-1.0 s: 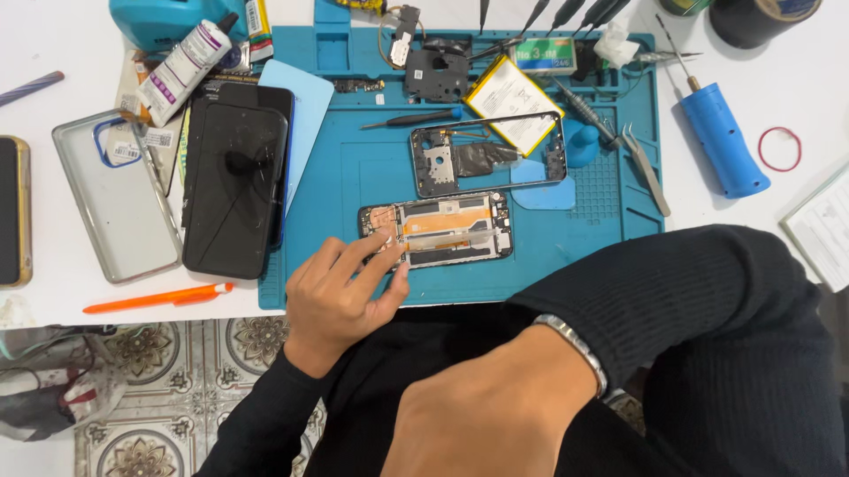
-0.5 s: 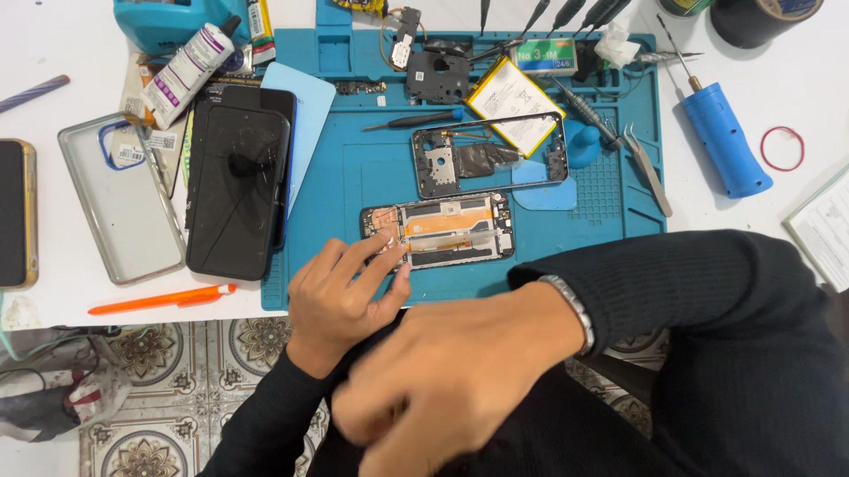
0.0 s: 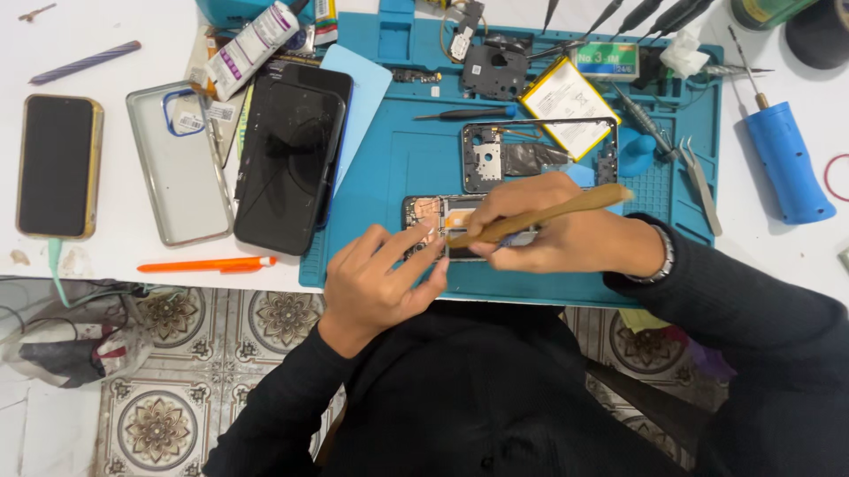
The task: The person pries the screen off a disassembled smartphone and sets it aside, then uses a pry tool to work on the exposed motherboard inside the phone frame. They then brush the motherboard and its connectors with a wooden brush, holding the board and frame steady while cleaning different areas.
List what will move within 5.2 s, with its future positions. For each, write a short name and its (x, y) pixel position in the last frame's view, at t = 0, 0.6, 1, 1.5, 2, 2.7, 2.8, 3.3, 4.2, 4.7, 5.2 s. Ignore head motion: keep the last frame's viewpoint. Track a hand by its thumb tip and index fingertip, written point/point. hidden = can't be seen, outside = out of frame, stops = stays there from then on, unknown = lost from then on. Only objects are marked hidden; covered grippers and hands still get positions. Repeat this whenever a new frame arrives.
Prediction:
wooden brush: (539, 216) (531, 222) (534, 223) (549, 225) (564, 218) (569, 209) (568, 209) (564, 211) (557, 240) (563, 232) (554, 229)
blue-handled pry tool: (505, 241) (498, 242) (496, 244) (508, 242) (520, 234) (529, 223) (529, 223) (525, 223) (521, 255) (526, 243) (511, 243)
left hand: (438, 257)/(435, 244) (445, 260)/(441, 244) (445, 256)/(439, 242) (443, 258)/(443, 241) (452, 254)/(452, 240) (457, 250)/(459, 231) (456, 248)/(459, 229) (455, 249)/(456, 228) (451, 259)/(449, 235) (455, 258)/(447, 238) (445, 245)/(435, 229)
right hand: (483, 262)/(472, 240) (480, 248)/(463, 230) (482, 251)/(463, 232) (485, 244)/(471, 221) (499, 236)/(490, 214) (503, 226)/(498, 203) (503, 226)/(497, 202) (502, 230)/(497, 204) (508, 255)/(481, 224) (494, 234)/(483, 209) (500, 245)/(468, 203)

